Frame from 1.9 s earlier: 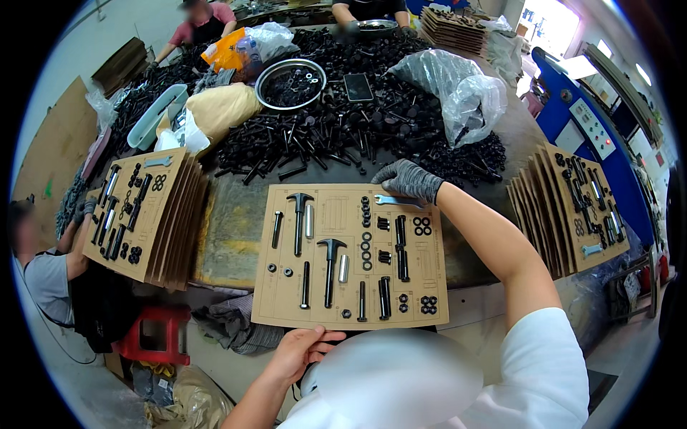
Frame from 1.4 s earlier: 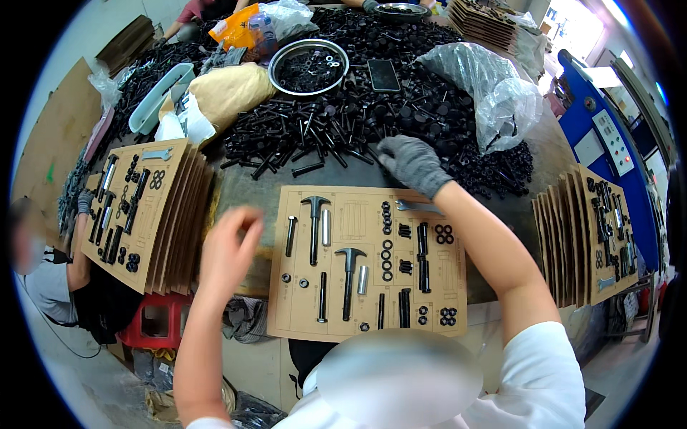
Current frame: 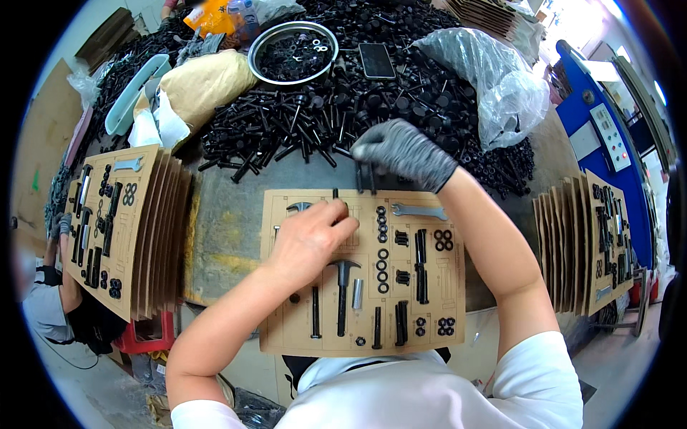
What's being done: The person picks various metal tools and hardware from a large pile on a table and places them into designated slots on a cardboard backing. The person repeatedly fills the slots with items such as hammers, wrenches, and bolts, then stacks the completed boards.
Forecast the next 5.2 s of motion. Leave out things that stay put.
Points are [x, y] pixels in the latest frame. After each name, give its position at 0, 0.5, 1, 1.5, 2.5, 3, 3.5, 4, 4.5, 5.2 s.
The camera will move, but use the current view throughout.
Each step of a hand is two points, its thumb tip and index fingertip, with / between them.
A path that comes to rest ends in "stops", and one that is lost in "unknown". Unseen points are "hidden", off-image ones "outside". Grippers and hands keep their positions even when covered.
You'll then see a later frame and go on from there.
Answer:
cardboard hardware board: [363, 270] [363, 270] [363, 270] [363, 270] [363, 270] [363, 270] [376, 260] [377, 261] [375, 260] [557, 234]
pair of black bolts: [335, 202] [338, 222] [340, 223] [347, 218] stops
pair of black bolts: [365, 175] [352, 220] [352, 222] [359, 218] stops
left hand: [337, 227]/[347, 221] [339, 245]/[348, 200] [346, 249]/[350, 181] [366, 118]/[359, 107] [454, 262]/[457, 251] [438, 239]/[440, 221] [404, 199]/[408, 186] [436, 201]/[433, 192] [335, 177]/[327, 179] [521, 105]/[507, 109]
right hand: [359, 152]/[360, 152] [350, 197]/[353, 189] [357, 197]/[355, 186] [409, 108]/[409, 99] [465, 305]/[470, 291] [488, 309]/[488, 297] [440, 357]/[430, 335] [427, 354]/[418, 332] [431, 340]/[421, 325] [612, 318]/[602, 295]

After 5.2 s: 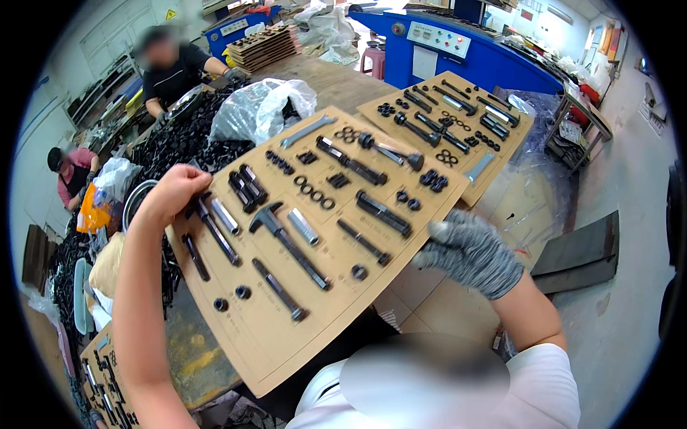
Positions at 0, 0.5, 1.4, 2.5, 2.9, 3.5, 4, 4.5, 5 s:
cardboard hardware board: [311, 220] [401, 170] [434, 174] [471, 114] stops
cardboard hardware board: [105, 386] [105, 386] [105, 386] [105, 386] [163, 406] [152, 390] [251, 347] [282, 329] [288, 330]
left hand: [211, 177]/[210, 188] [298, 126]/[290, 137] [342, 131]/[329, 132] outside outside outside [250, 425]/[269, 423] [245, 411]/[256, 414] [167, 328]/[160, 320]
right hand: [439, 225]/[415, 212] [517, 184]/[513, 172] [531, 182]/[526, 181] [129, 341]/[125, 336] [130, 340]/[129, 338] [119, 312]/[115, 311] [232, 279]/[224, 279] [235, 270]/[232, 266] [196, 264]/[191, 257]

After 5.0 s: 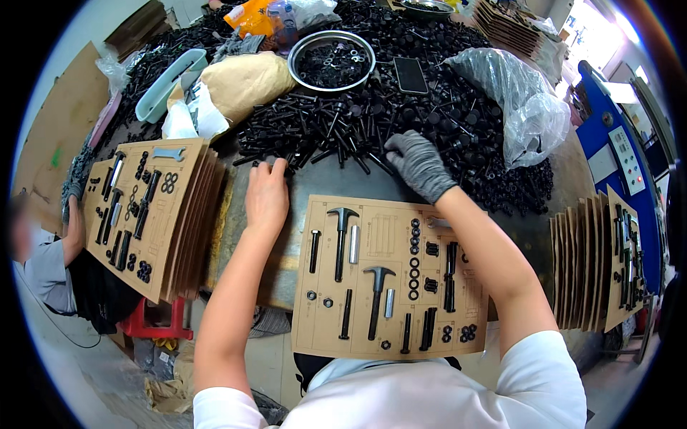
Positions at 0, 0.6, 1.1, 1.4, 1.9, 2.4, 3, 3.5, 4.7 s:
pair of black bolts: hidden [272, 171] [253, 207] [261, 211] [306, 212] [375, 227] [380, 232] [380, 235] [387, 228]
pair of black bolts: hidden hidden [362, 167] [387, 183] [404, 179] [392, 224] [392, 231] [392, 233] [397, 230]
left hand: [281, 181]/[283, 166] [275, 175]/[275, 166] [248, 213]/[242, 204] [258, 236]/[263, 224] [306, 238]/[313, 231] [388, 261]/[393, 254] [384, 257]/[393, 189] [384, 256]/[396, 192] [353, 110]/[357, 96]
right hand: [393, 153]/[393, 141] [375, 162]/[378, 162] [369, 170]/[369, 158] [377, 166]/[380, 158] [402, 164]/[398, 162] [389, 201]/[394, 196] [400, 221]/[394, 202] [403, 223]/[395, 207] [468, 141]/[474, 128]

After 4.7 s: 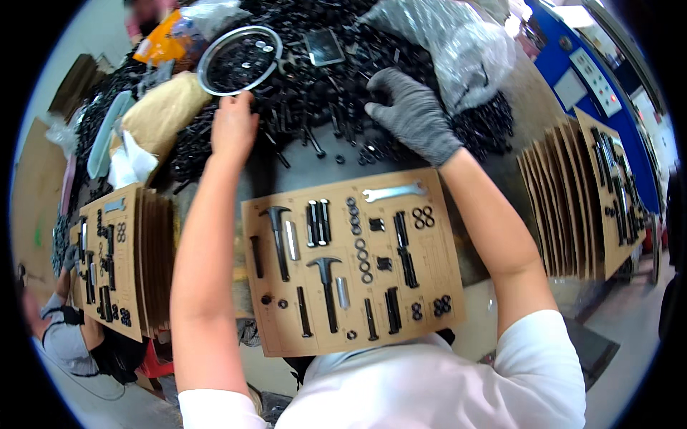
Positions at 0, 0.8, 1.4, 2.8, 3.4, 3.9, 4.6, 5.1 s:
cardboard hardware board: [350, 261] [350, 261] [350, 261] [360, 261] [354, 262] [378, 225] [590, 139] [622, 150]
black bolt with round knob head: hidden [449, 251] [439, 269] stops
left hand: [250, 114]/[249, 99] [432, 250]/[429, 237] [419, 277]/[416, 265] [364, 371]/[381, 367] [352, 365]/[371, 360] [322, 373]/[335, 361] [555, 56]/[553, 62] [603, 78]/[603, 85]
right hand: [372, 106]/[375, 89] [465, 283]/[466, 269] [466, 299]/[463, 282] [375, 201]/[367, 187] [382, 189]/[373, 185] [470, 142]/[469, 135] [646, 158]/[638, 156] [665, 214]/[658, 206]

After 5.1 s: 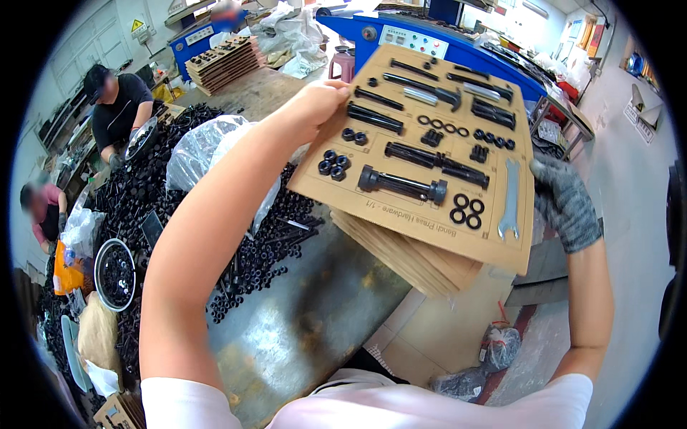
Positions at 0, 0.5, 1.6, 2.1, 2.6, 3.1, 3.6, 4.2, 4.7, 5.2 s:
cardboard hardware board: [424, 145] [440, 159] [454, 153] [450, 186] stops
cardboard hardware board: [112, 416] [112, 416] [112, 416] [112, 416] [112, 416] outside outside [264, 415] [266, 404] [266, 404]
black hex bolt: [172, 401] [172, 401] [172, 401] [172, 401] [172, 401] [172, 401] [172, 401] [172, 401] [172, 401] [159, 390]
left hand: [346, 90]/[358, 94] [386, 94]/[393, 99] [381, 96]/[384, 98] [162, 345]/[159, 325] unknown
right hand: [534, 163]/[520, 156] [521, 193]/[512, 191] [525, 199]/[518, 195] [316, 419]/[309, 405] outside [117, 421]/[116, 419] [112, 417]/[110, 411] [226, 380]/[222, 378] [198, 338]/[193, 330] [180, 322]/[178, 306]

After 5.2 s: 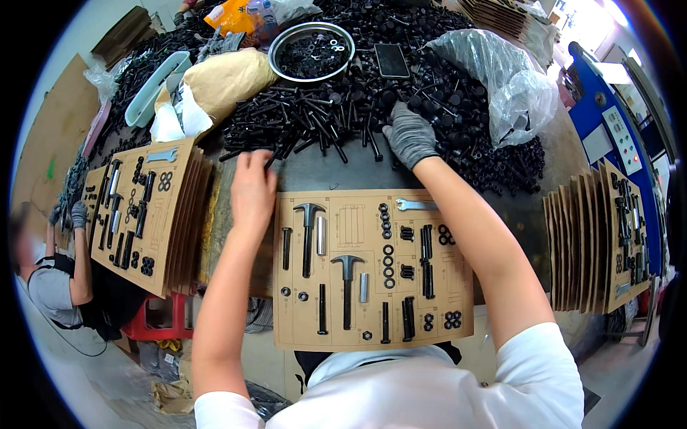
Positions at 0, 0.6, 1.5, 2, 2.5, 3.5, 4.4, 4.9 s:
black hex bolt: [265, 163] [296, 164] [345, 167] hidden hidden [342, 206] [342, 227] [357, 217]
pair of black bolts: hidden [394, 134] [374, 156] [377, 152] [376, 151] [366, 185] [354, 226] [367, 217]
left hand: [265, 173]/[266, 162] [357, 164]/[363, 158] [350, 177]/[345, 161] [359, 171]/[360, 155] [329, 156]/[330, 147] [352, 227]/[362, 220] [349, 251]/[347, 179] [389, 152]/[393, 134]
right hand: [384, 126]/[395, 114] [396, 122]/[398, 119] [376, 142]/[381, 135] [379, 135]/[384, 133] [381, 133]/[384, 129] [366, 155]/[367, 150] [358, 210]/[352, 196] [457, 165]/[456, 150]

